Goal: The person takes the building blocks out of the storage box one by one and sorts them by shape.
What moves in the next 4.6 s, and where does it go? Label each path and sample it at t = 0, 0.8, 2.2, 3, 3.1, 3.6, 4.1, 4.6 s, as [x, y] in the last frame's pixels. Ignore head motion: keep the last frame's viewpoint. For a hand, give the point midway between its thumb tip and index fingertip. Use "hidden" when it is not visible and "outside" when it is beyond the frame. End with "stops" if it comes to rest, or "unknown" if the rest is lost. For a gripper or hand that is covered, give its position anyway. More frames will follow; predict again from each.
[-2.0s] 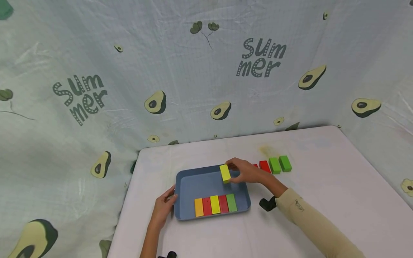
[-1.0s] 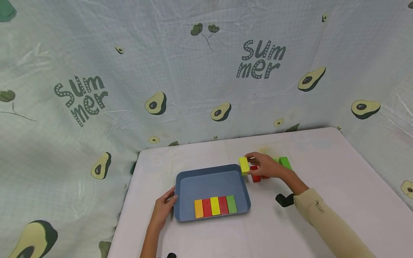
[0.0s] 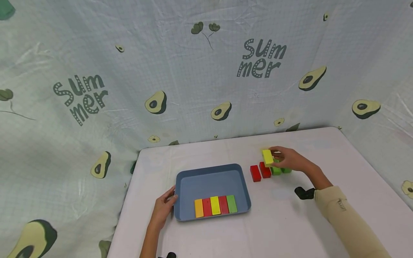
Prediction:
thick yellow block: [268, 158] [291, 156] [296, 162] stops
right hand: [267, 158] [288, 155] [290, 153] [246, 161] [241, 167] [230, 192] [228, 201] [229, 202]

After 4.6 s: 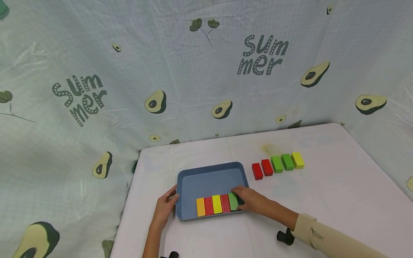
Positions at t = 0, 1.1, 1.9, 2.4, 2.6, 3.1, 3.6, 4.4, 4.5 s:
flat green block: [234, 201] [233, 200] [243, 181] [255, 182] [259, 189] [261, 196] stops
right hand: [230, 201] [231, 202] [243, 182] [255, 182] [259, 188] [260, 194] [260, 194] [231, 192] [229, 193]

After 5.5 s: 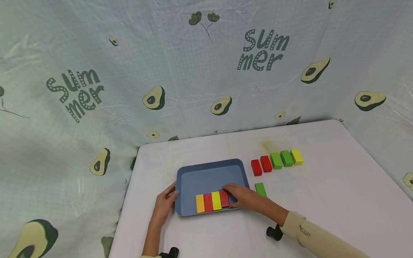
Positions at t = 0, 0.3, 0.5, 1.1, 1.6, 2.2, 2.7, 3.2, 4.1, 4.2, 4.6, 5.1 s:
flat red block: [225, 199] [224, 196] [227, 194] [238, 185] [258, 179] [273, 184] [273, 187] stops
right hand: [223, 199] [223, 197] [225, 195] [237, 186] [257, 180] [272, 185] [271, 188] [249, 181] [215, 200] stops

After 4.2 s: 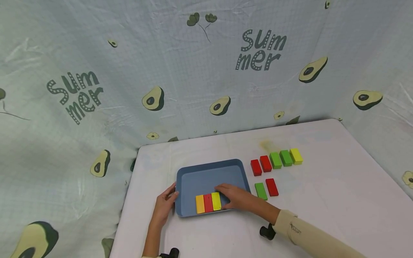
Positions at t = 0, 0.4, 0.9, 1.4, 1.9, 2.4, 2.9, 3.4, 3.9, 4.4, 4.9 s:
flat yellow block: [216, 201] [217, 199] [218, 199] [230, 184] [254, 177] [280, 179] [283, 181] stops
right hand: [215, 200] [215, 199] [215, 199] [228, 184] [252, 177] [277, 178] [281, 181] [269, 170] [226, 178] [207, 197] [204, 202]

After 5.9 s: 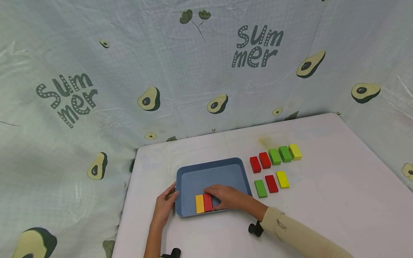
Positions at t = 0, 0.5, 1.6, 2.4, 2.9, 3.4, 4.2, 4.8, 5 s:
flat red block: [208, 202] [214, 198] [265, 170] [293, 176] stops
right hand: [205, 201] [211, 197] [264, 171] [291, 178] [280, 172] [231, 179] [200, 201] stops

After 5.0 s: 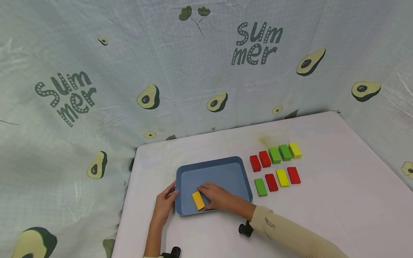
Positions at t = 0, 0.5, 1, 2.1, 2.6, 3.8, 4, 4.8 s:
flat orange block: [198, 200] [199, 201] [211, 190] [247, 169] [287, 163] [305, 172] stops
right hand: [197, 200] [198, 200] [210, 190] [247, 170] [287, 164] [304, 173] stops

